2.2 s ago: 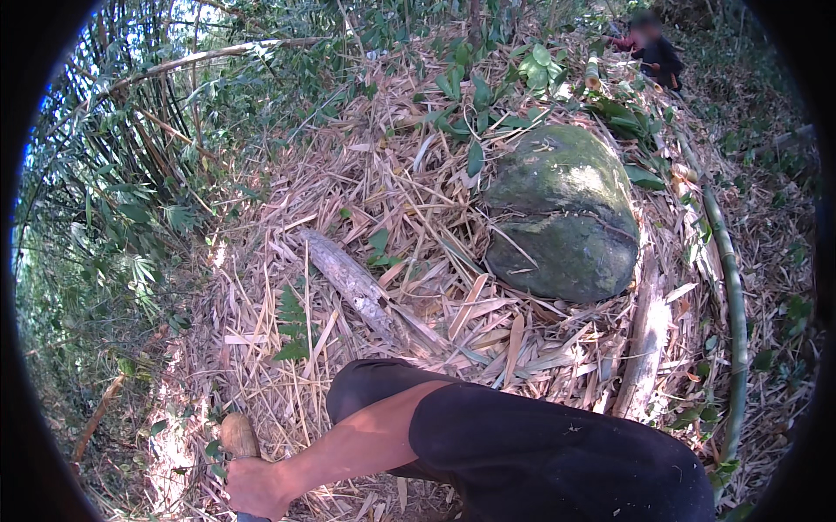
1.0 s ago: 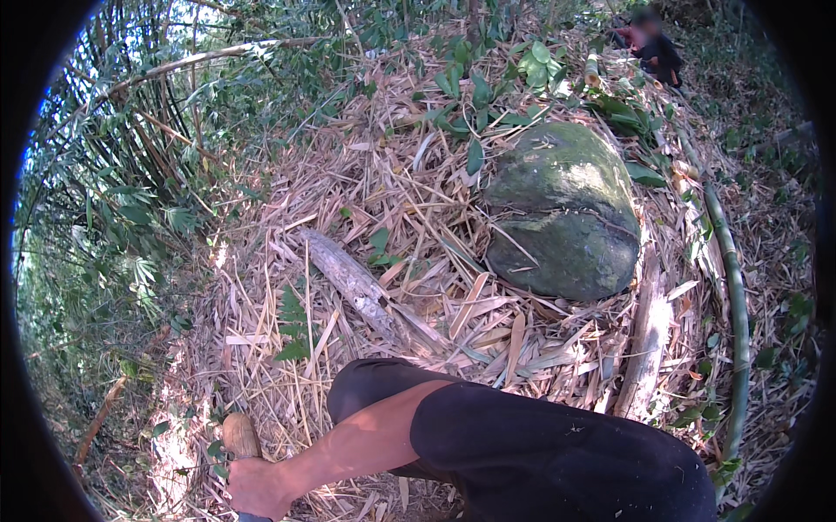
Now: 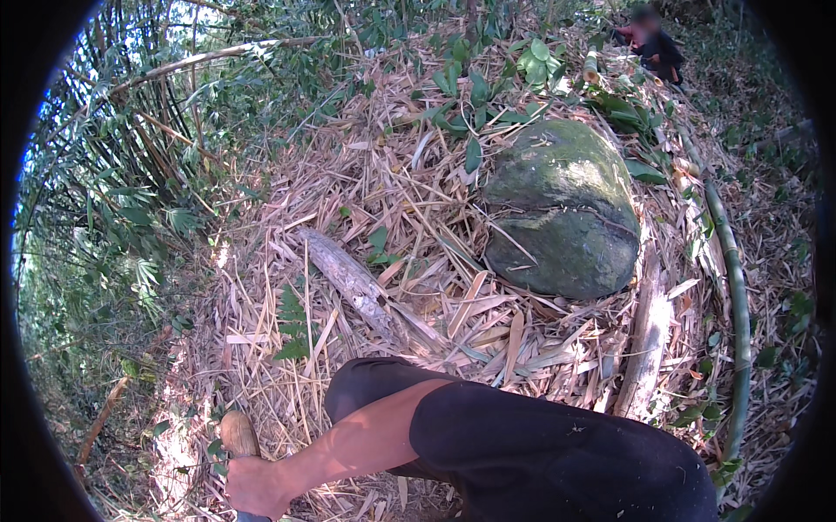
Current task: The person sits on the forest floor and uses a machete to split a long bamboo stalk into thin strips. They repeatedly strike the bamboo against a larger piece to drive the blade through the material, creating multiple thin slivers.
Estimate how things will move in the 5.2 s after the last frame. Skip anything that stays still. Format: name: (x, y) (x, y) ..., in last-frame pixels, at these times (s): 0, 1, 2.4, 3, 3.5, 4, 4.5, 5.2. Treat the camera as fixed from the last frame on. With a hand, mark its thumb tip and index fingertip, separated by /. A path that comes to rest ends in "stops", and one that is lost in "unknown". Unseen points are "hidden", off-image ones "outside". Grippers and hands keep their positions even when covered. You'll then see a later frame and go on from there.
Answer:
machete with holes and wooden handle: (252, 515) (252, 515) (265, 520) outside outside outside (220, 480) (245, 509)
right hand: (278, 508)/(262, 498) (276, 508)/(262, 497) (272, 502)/(261, 493) (286, 515)/(271, 501) (281, 510)/(269, 498) (262, 505)/(255, 492) (242, 468)/(230, 456) (263, 494)/(245, 484)

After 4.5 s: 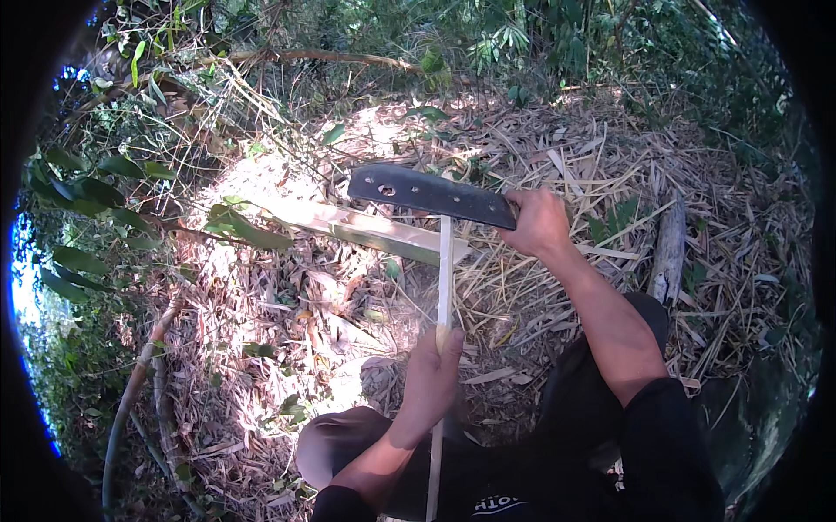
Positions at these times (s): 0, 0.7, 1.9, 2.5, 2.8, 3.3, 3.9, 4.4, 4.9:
machete with holes and wooden handle: (464, 202) (453, 242) (512, 152) (443, 257) (453, 233) (433, 300) (503, 163) (433, 297) (440, 266)
thin bamboo strip: (443, 333) (441, 331) (435, 331) (435, 340) (435, 342) (422, 345) stops
left hand: (455, 333)/(453, 349) (454, 333)/(459, 354) (450, 338)/(451, 354) (451, 340)/(449, 342) (450, 346)/(443, 350) (443, 339)/(439, 350) (438, 334)/(443, 361) (440, 336)/(441, 355) (435, 335)/(430, 341)
right hand: (500, 226)/(502, 208) (488, 260)/(492, 237) (503, 213)/(508, 218) (486, 271)/(491, 262) (485, 267)/(491, 253) (472, 274)/(473, 256) (506, 204)/(515, 200) (478, 285)/(483, 264) (478, 278)/(482, 264)

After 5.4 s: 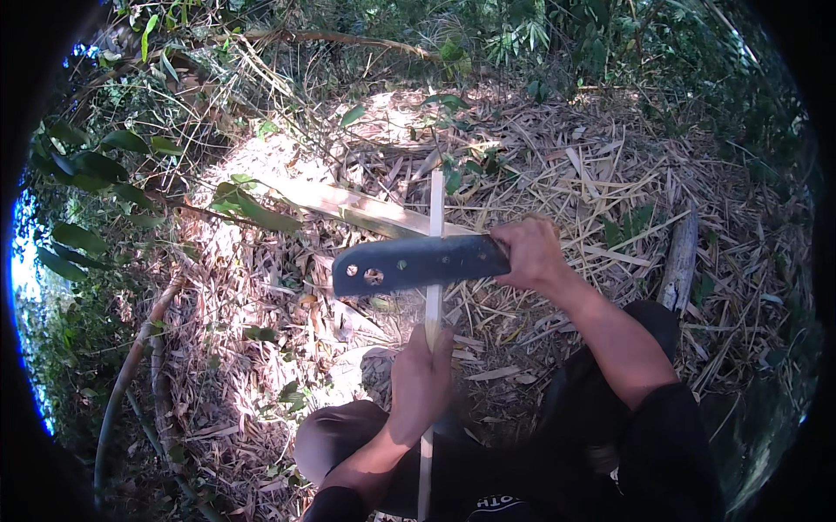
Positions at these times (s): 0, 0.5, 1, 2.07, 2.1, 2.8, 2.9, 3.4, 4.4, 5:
machete with holes and wooden handle: (455, 258) (451, 301) (454, 253) (529, 163) (527, 163) (549, 162) (553, 162) (493, 187) (465, 277) (450, 318)
thin bamboo strip: (432, 333) (440, 348) (443, 339) (446, 320) (447, 317) (450, 315) (450, 313) (457, 316) (454, 331) (434, 360)
left hand: (448, 331)/(440, 338) (455, 330)/(447, 339) (463, 338)/(457, 352) (460, 323)/(457, 333) (459, 322)/(457, 331) (452, 311)/(467, 320) (449, 310)/(470, 319) (452, 309)/(478, 322) (450, 329)/(469, 356) (431, 318)/(454, 343)
right hand: (486, 276)/(497, 260) (485, 270)/(494, 251) (490, 263)/(505, 240) (524, 223)/(525, 242) (524, 223)/(526, 241) (536, 211)/(530, 229) (542, 208)/(533, 227) (520, 236)/(531, 235) (501, 254)/(511, 236) (491, 287)/(498, 268)

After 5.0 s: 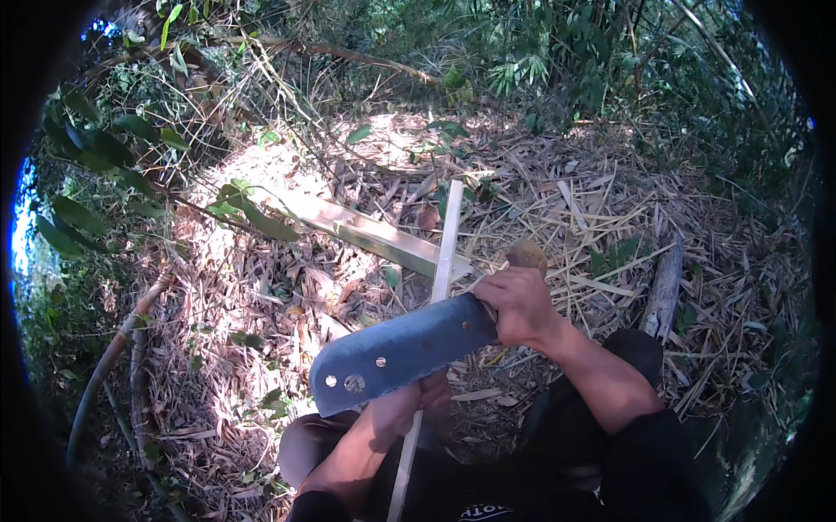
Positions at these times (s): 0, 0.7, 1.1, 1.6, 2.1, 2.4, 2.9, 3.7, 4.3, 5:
machete with holes and wooden handle: (441, 331) (450, 280) (442, 295) (508, 198) (422, 324) (434, 308) (492, 201) (426, 316) (548, 231) (569, 236)
thin bamboo strip: (426, 368) (433, 335) (432, 336) (434, 341) (421, 361) (426, 344) (441, 342) (422, 354) (407, 327) (295, 330)
left hand: (425, 328)/(445, 353) (427, 331)/(444, 358) (430, 326)/(442, 349) (434, 342)/(449, 368) (421, 344)/(435, 367) (427, 338)/(440, 365) (427, 339)/(444, 370) (414, 327)/(430, 365) (400, 319)/(404, 361) (245, 273)/(280, 288)
right hand: (482, 305)/(490, 287) (488, 285)/(499, 272) (480, 287)/(491, 273) (533, 227)/(541, 220) (466, 289)/(479, 281) (480, 282)/(491, 272) (502, 248)/(508, 242) (478, 286)/(486, 273) (535, 237)/(528, 241) (561, 234)/(555, 239)

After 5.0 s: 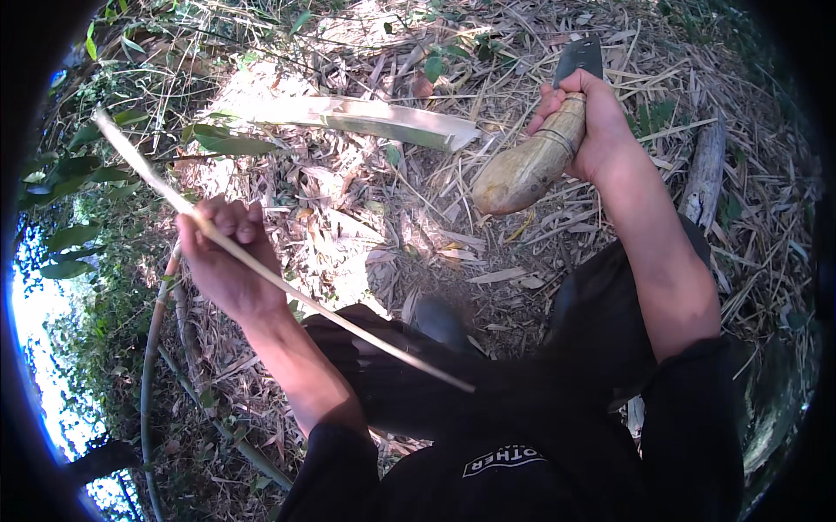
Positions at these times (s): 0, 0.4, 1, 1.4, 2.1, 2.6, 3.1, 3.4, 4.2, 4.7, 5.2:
machete with holes and wooden handle: (572, 85) (575, 92) (573, 90) (574, 89) (568, 95) (573, 94) (571, 98) stops
thin bamboo strip: (242, 254) (306, 187) (315, 200) (316, 198) (305, 204) (327, 203) (310, 233) (317, 247) (313, 243) (328, 241) (328, 258)
left hand: (183, 217)/(212, 219) (281, 186)/(295, 175) (284, 191)/(294, 180) (270, 193)/(280, 181) (232, 216)/(238, 195) (203, 238)/(219, 201) (176, 283)/(204, 244) (165, 303)/(226, 300) (157, 277)/(203, 287) (166, 271)/(203, 288) (146, 299)/(191, 327)
right hand: (562, 83)/(553, 89) (557, 83)/(549, 87) (556, 81)/(545, 84) (558, 81)/(547, 85) (552, 87)/(546, 95) (557, 87)/(547, 93) (555, 91)/(545, 96) (553, 90)/(544, 96) (554, 91)/(543, 97) (553, 92)/(543, 99) (548, 96)/(539, 102)

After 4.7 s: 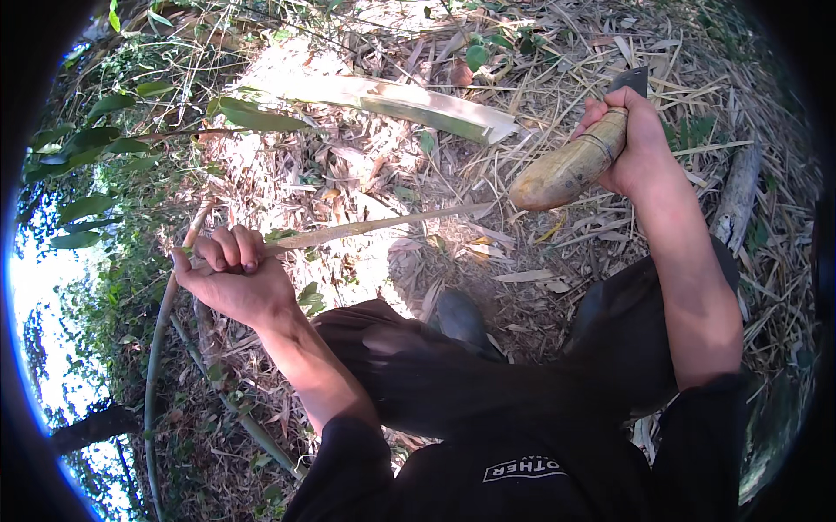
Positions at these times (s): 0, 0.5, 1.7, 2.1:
machete with holes and wooden handle: (620, 103) (616, 105) (444, 242) (441, 242)
thin bamboo strip: (357, 228) (355, 247) (327, 268) (338, 265)
left hand: (178, 251)/(217, 271) (155, 281)/(202, 312) (199, 289)/(220, 320) (191, 285)/(220, 318)
right hand: (605, 95)/(594, 101) (599, 99)/(590, 104) (461, 267)/(471, 264) (470, 263)/(479, 263)

